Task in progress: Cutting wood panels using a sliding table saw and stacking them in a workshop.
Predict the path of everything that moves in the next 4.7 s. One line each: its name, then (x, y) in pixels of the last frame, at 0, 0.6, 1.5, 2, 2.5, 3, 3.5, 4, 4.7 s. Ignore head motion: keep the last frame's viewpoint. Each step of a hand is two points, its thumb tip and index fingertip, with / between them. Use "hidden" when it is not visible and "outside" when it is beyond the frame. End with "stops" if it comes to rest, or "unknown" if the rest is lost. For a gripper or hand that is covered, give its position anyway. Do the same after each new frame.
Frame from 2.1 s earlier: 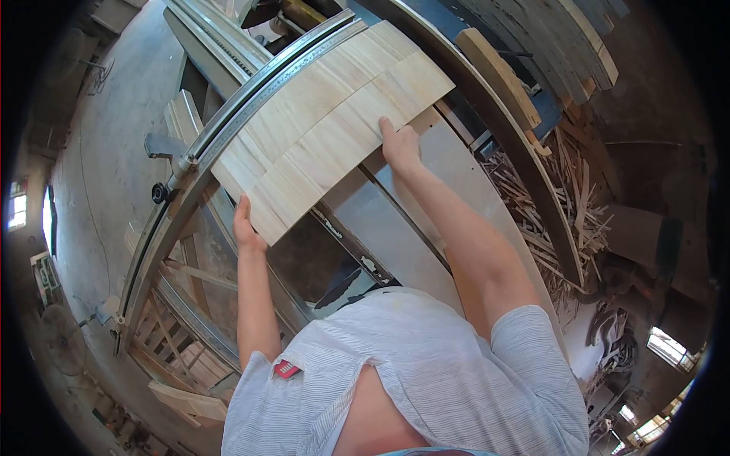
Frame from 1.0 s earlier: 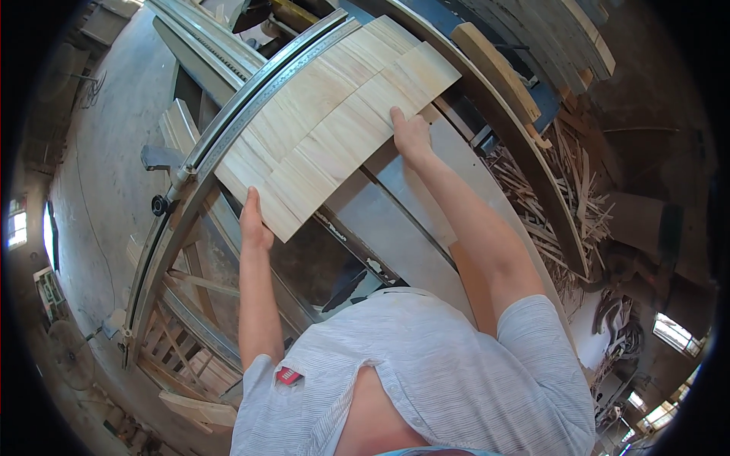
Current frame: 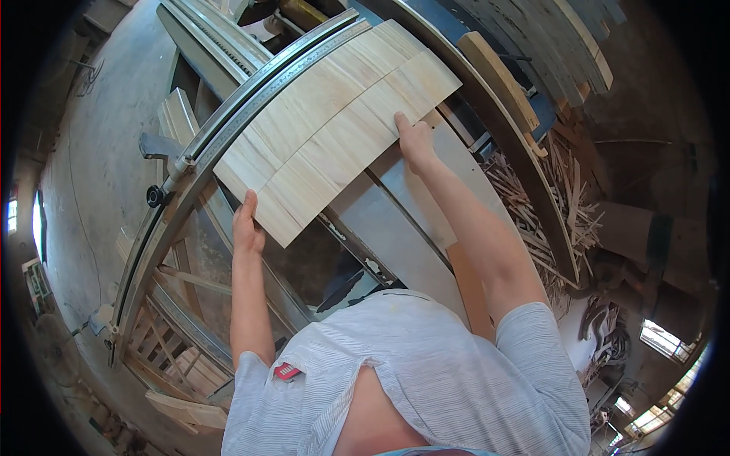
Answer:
wide pale wood panel: (308, 103) (298, 112) (298, 108) (291, 108) (298, 101) (301, 96) (313, 91) (325, 93) (337, 69)
narrower pale wood panel: (356, 141) (341, 153) (339, 151) (339, 153) (346, 147) (351, 144) (358, 137) (366, 133) (379, 112)
sliding saw table with metal crosscut fence: (230, 112) (230, 112) (230, 112) (230, 112) (230, 112) (223, 113) (232, 108) (240, 101) (260, 77)
left hand: (247, 192)/(258, 188) (233, 208)/(244, 205) (229, 205)/(241, 203) (230, 208)/(235, 216) (225, 209)/(206, 211) (355, 114)/(332, 67) (351, 104)/(331, 53) (353, 100)/(333, 48) (359, 82)/(336, 36)
right hand: (398, 114)/(405, 130) (383, 126)/(399, 141) (381, 126)/(397, 140) (380, 131)/(395, 146) (382, 127)/(399, 141) (380, 129)/(395, 143) (385, 126)/(401, 139) (408, 109)/(407, 140) (419, 90)/(414, 131)

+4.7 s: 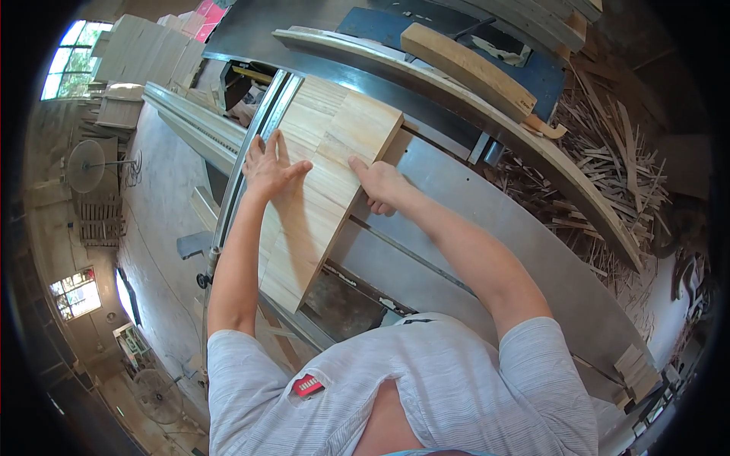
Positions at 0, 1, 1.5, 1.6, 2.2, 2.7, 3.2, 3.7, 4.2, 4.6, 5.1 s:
wide pale wood panel: (287, 164) (306, 141) (281, 145) (275, 143) (241, 138) (220, 135) (218, 139) (216, 142) (220, 140) (222, 142) (243, 152)
narrower pale wood panel: (333, 192) (352, 163) (324, 167) (316, 165) (273, 156) (247, 149) (239, 155) (240, 159) (239, 157) (247, 158) (268, 169)
sliding saw table with metal crosscut fence: (236, 196) (265, 164) (240, 171) (235, 171) (204, 164) (186, 162) (182, 167) (184, 170) (186, 167) (190, 169) (204, 178)
left hand: (309, 167)/(274, 132) (319, 157)/(288, 118) (300, 155)/(269, 119) (295, 152)/(265, 117) (259, 138)/(235, 110) (235, 129)/(215, 107) unknown
right hand: (355, 158)/(371, 197) (375, 140)/(384, 174) (349, 137)/(363, 177) (341, 134)/(356, 173) (288, 120)/(309, 154) (257, 113)/(274, 143) (251, 119)/(269, 144) (249, 120)/(265, 149) (253, 141)/(267, 163) (326, 211)/(332, 210) (438, 201)/(444, 199)

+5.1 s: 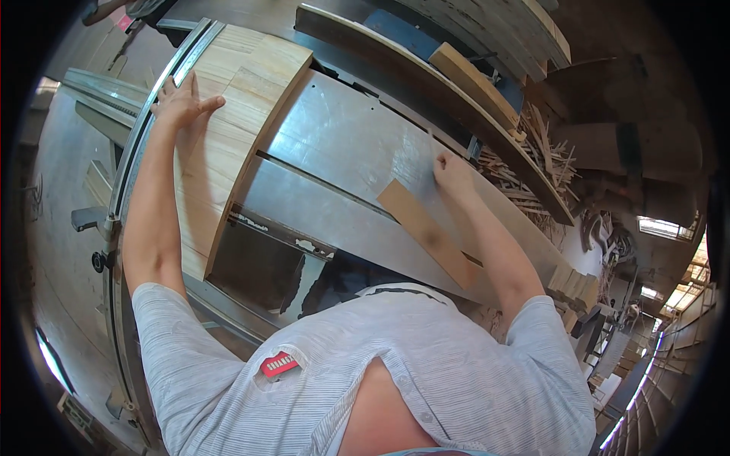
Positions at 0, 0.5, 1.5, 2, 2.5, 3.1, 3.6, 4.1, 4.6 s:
wide pale wood panel: (200, 114) (171, 108) (283, 153) (277, 162) (288, 141) (287, 130) (284, 139) (290, 121) (224, 99)
narrower pale wood panel: (232, 137) (210, 131) (339, 182) (335, 190) (345, 172) (345, 159) (344, 164) (349, 154) (289, 125)
sliding saw table with metal crosscut fence: (131, 163) (121, 157) (196, 204) (199, 203) (199, 203) (199, 203) (199, 203) (204, 196) (141, 177)
left hand: (219, 103)/(187, 69) (200, 96)/(169, 66) (315, 135)/(265, 109) (235, 293)/(230, 298) (249, 269)/(261, 282) (252, 253)/(257, 250) (274, 224)/(229, 220) (324, 132)/(280, 92) (267, 100)/(218, 62)
right hand: (439, 159)/(440, 159) (378, 135)/(379, 131) (370, 172)/(382, 169) (372, 169)/(383, 167) (378, 151)/(387, 150) (381, 131)/(391, 136) (379, 123)/(385, 158) (386, 112)/(394, 153) (335, 77)/(348, 122)

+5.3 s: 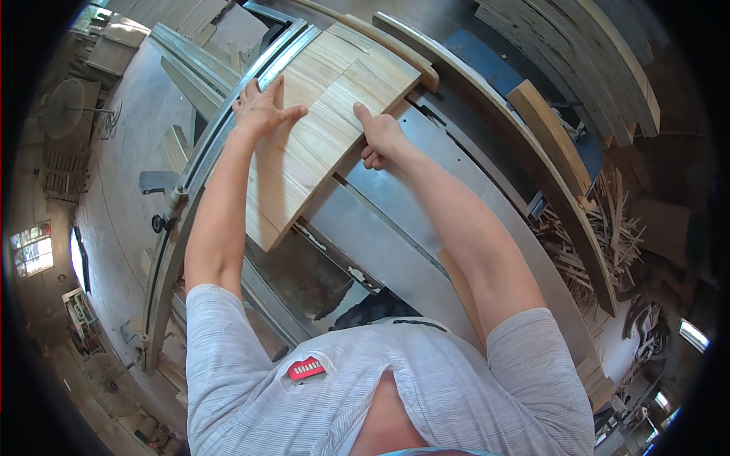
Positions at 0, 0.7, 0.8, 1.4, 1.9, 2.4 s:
wide pale wood panel: (285, 107) (285, 119) (284, 119) (264, 117) (293, 149) (317, 141)
narrower pale wood panel: (325, 139) (323, 153) (322, 154) (304, 150) (336, 181) (353, 183)
sliding saw table with metal crosscut fence: (210, 144) (212, 151) (211, 151) (199, 145) (222, 175) (238, 169)
left hand: (306, 113)/(277, 75) (306, 120)/(278, 82) (305, 121)/(277, 83) (293, 117)/(267, 82) (316, 147)/(287, 115) (255, 225)/(248, 224)
right hand: (360, 108)/(367, 143) (359, 117)/(365, 148) (355, 117)/(362, 148) (344, 111)/(355, 146) (363, 174)/(376, 181) (377, 169)/(392, 177)

